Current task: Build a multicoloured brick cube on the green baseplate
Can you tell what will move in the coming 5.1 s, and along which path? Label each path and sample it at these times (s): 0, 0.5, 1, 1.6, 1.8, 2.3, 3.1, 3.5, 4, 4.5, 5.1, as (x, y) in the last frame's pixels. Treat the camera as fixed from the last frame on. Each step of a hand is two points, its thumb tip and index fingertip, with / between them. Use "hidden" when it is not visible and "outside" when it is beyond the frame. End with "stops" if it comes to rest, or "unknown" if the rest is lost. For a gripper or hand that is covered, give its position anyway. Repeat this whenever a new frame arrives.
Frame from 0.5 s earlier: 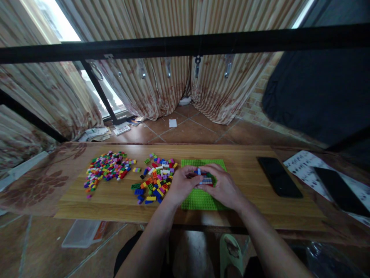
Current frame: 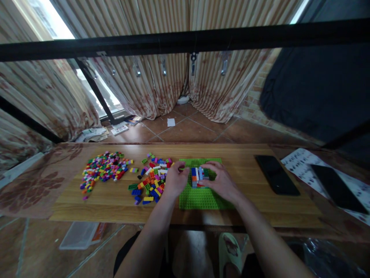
white rectangular brick: hidden hidden hidden hidden hidden hidden hidden hidden hidden (190, 169) (206, 171)
left hand: (188, 169)/(187, 164) (199, 169)/(198, 167) (201, 172)/(197, 168) (200, 172)/(198, 169) (192, 167)/(194, 168) (180, 165)/(183, 166) (141, 175)/(145, 172) (158, 174)/(162, 168) (158, 170)/(162, 169) (188, 172)/(191, 170) (197, 171)/(200, 167)
right hand: (200, 182)/(200, 168) (199, 183)/(199, 168) (199, 183)/(198, 168) (199, 184)/(199, 167) (205, 187)/(204, 164) (206, 186)/(203, 163) (206, 182)/(207, 161) (205, 176)/(205, 162) (209, 173)/(209, 160) (211, 167)/(208, 163) (210, 172)/(205, 171)

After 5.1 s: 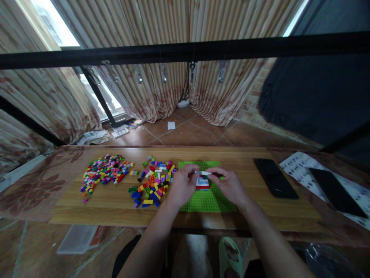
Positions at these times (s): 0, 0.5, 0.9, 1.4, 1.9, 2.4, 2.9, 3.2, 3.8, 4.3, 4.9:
left hand: (196, 174)/(200, 170) (188, 173)/(191, 168) (191, 173)/(196, 169) (194, 171)/(200, 170) (198, 169)/(201, 174) (197, 171)/(202, 174) (198, 171)/(202, 174) (187, 164)/(191, 167) (157, 170)/(158, 171) (158, 172)/(159, 171) (183, 168)/(186, 169)

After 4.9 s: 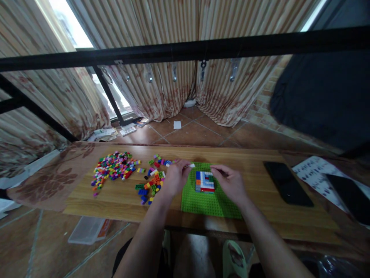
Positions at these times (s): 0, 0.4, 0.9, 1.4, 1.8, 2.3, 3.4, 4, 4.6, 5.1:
white rectangular brick: (191, 165) (208, 172) (216, 166) (223, 164) (226, 164) (233, 165) hidden hidden hidden hidden
left hand: (189, 167)/(192, 168) (207, 175)/(212, 172) (174, 166)/(178, 165) (179, 166)/(178, 166) (176, 170)/(177, 168) (173, 165)/(175, 163) (209, 174)/(212, 173) (195, 172)/(198, 167) (200, 174)/(205, 171) (204, 173)/(205, 172)
right hand: (212, 170)/(209, 169) (211, 174)/(208, 171) (219, 166)/(219, 166) (226, 165)/(224, 163) (229, 165)/(227, 163) (234, 164)/(232, 164) (213, 174)/(210, 172) (213, 175)/(211, 176) stops

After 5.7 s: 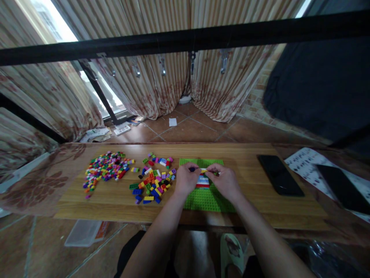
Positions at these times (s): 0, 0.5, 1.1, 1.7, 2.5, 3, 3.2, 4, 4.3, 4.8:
white rectangular brick: hidden hidden (220, 171) (220, 167) (206, 172) (201, 177) stops
right hand: (207, 172)/(206, 172) (208, 169)/(206, 170) (217, 163)/(215, 166) (218, 166)/(218, 165) (209, 175)/(204, 172) (204, 180)/(201, 180) (204, 181)/(201, 182) (203, 179)/(200, 178) (202, 182)/(200, 174) (204, 180)/(201, 174)

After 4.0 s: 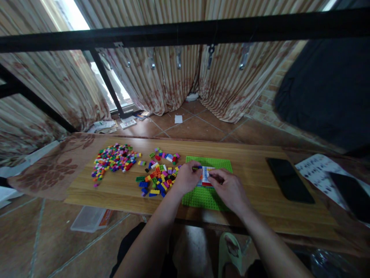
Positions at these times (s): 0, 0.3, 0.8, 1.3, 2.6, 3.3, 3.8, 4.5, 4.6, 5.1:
small white brick: hidden hidden hidden hidden hidden hidden hidden (170, 154) (182, 155) (197, 168)
small yellow brick: hidden hidden hidden hidden hidden hidden hidden (173, 156) (186, 156) (200, 170)
left hand: (200, 170)/(202, 166) (200, 170)/(203, 167) (203, 169)/(203, 166) (206, 170)/(204, 167) (191, 163)/(194, 162) (147, 168)/(152, 164) (151, 169)/(156, 165) (170, 157)/(170, 156) (183, 159)/(182, 155) (203, 173)/(200, 172)
right hand: (210, 177)/(207, 176) (209, 180)/(206, 172) (210, 178)/(208, 172) (209, 178)/(208, 177) (208, 188)/(208, 163) (213, 184)/(213, 160) (214, 175)/(216, 159) (214, 171)/(212, 165) (207, 172)/(205, 167) (199, 170)/(198, 172)

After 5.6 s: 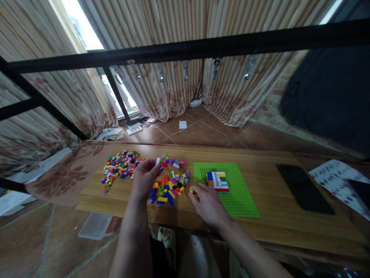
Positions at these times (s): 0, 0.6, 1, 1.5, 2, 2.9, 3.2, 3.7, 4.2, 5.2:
small white brick: (158, 161) (177, 167) (202, 176) (206, 175) (219, 179) stops
small yellow brick: (191, 191) (185, 178) hidden hidden hidden hidden hidden hidden hidden hidden
left hand: (164, 163)/(161, 165) (180, 170)/(178, 170) (204, 181)/(204, 179) (205, 174)/(204, 169) (215, 177)/(210, 169) unknown
right hand: (192, 192)/(189, 196) (189, 185)/(183, 182) (199, 183)/(197, 175) (224, 184)/(222, 175) (221, 184)/(218, 174) (228, 180)/(226, 172) (227, 181)/(225, 173) (220, 191)/(217, 170) (219, 193)/(218, 170) (237, 173)/(232, 170)

